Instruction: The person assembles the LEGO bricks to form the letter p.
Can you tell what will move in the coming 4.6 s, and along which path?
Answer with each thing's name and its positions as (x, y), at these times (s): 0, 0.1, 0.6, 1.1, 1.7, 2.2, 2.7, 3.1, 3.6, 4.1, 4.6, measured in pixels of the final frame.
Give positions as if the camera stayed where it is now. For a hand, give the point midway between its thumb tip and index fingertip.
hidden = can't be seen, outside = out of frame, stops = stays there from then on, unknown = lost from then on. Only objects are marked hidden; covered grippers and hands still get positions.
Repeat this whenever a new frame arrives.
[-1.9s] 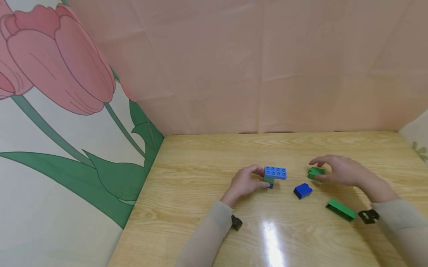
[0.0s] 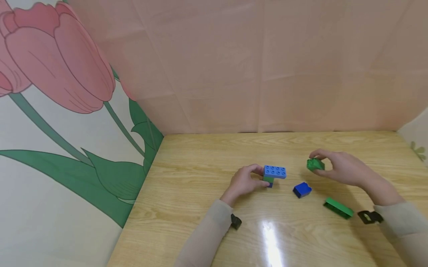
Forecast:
small green square brick: (315, 165) (313, 164) (303, 159) (295, 159) (284, 161) (276, 163) (272, 165) stops
right hand: (320, 166) (318, 165) (310, 161) (302, 161) (293, 163) (284, 165) (281, 167) (281, 163) (281, 163) stops

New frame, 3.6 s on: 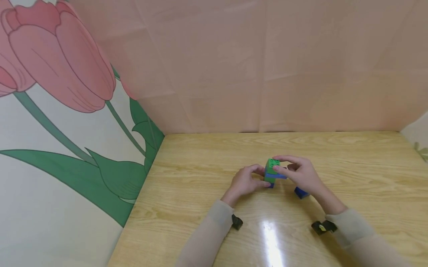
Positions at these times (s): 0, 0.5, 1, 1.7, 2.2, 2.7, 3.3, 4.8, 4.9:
right hand: (283, 164) (281, 164) (280, 165) (281, 165) (281, 165) (292, 160) (307, 168) (312, 192) (312, 192)

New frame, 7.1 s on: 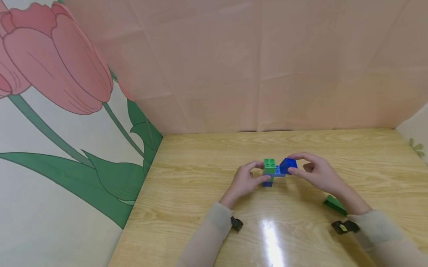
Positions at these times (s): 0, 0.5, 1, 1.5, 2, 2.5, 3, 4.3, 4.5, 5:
right hand: (298, 165) (295, 164) (293, 164) (297, 165) (293, 165) (292, 165) (293, 165) (328, 178) (335, 182) (350, 196)

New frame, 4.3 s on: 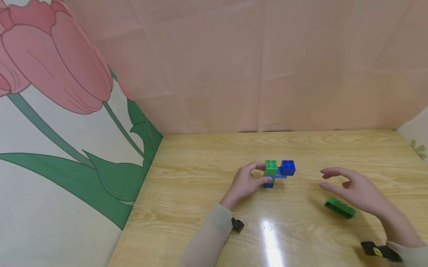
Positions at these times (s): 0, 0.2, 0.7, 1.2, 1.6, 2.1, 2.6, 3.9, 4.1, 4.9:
long green brick: (340, 208) (340, 208) (340, 208) (340, 207) (340, 207) (345, 204) (343, 196) (317, 169) (316, 167) (296, 162)
right hand: (330, 179) (337, 183) (351, 197) (352, 207) (353, 208) (357, 205) (354, 198) (331, 174) (328, 171) (310, 167)

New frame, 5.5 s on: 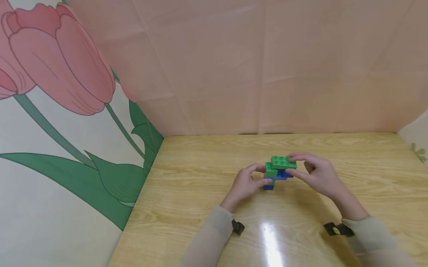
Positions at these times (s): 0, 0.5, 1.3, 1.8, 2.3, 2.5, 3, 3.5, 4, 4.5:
long green brick: (284, 162) (280, 163) (278, 163) (277, 164) (277, 164) (278, 163) (278, 164) (278, 164) (278, 164) (277, 156)
right hand: (298, 168) (293, 168) (289, 164) (286, 165) (285, 165) (285, 165) (286, 165) (298, 169) (299, 171) (297, 164)

